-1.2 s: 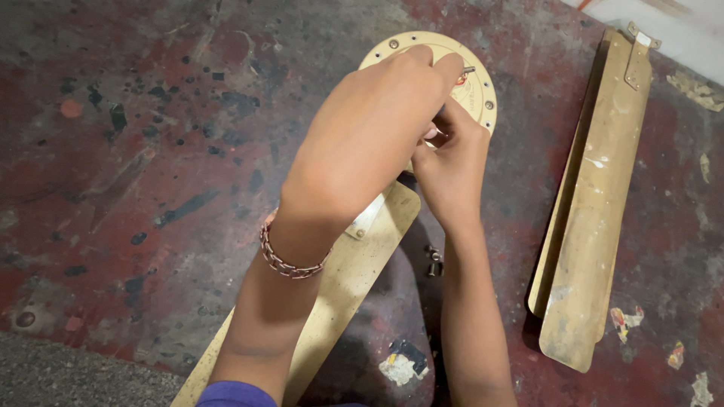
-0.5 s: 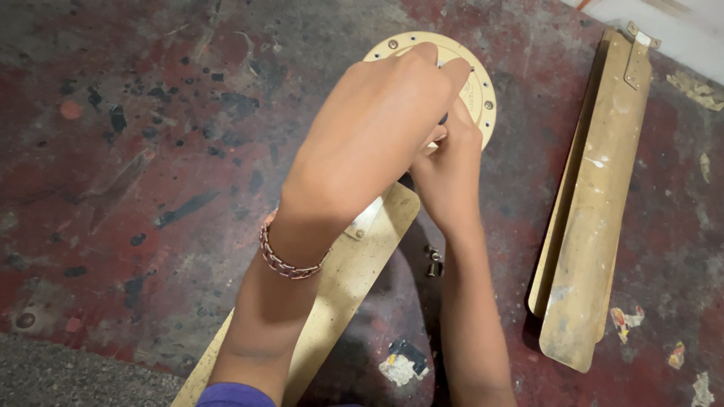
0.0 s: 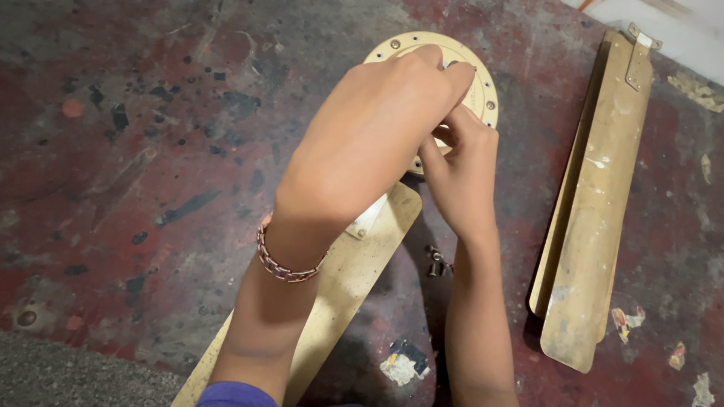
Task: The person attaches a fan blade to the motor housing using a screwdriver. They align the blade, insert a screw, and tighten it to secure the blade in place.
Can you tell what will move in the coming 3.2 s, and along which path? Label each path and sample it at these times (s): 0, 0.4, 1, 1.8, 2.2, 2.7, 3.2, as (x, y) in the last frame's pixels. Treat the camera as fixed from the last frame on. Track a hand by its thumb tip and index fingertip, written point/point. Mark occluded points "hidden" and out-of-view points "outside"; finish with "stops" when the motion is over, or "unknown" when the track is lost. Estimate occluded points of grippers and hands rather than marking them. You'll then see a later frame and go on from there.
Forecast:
left hand: (436, 112)/(433, 96) (434, 113)/(440, 93) (423, 113)/(416, 72) (426, 122)/(432, 97) (433, 120)/(437, 98) (422, 112)/(422, 85) (424, 110)/(425, 89)
right hand: (418, 123)/(413, 102) (415, 120)/(415, 98) (421, 130)/(415, 105) (411, 132)/(411, 108) (405, 124)/(419, 97) (417, 129)/(410, 108) (415, 124)/(423, 116)

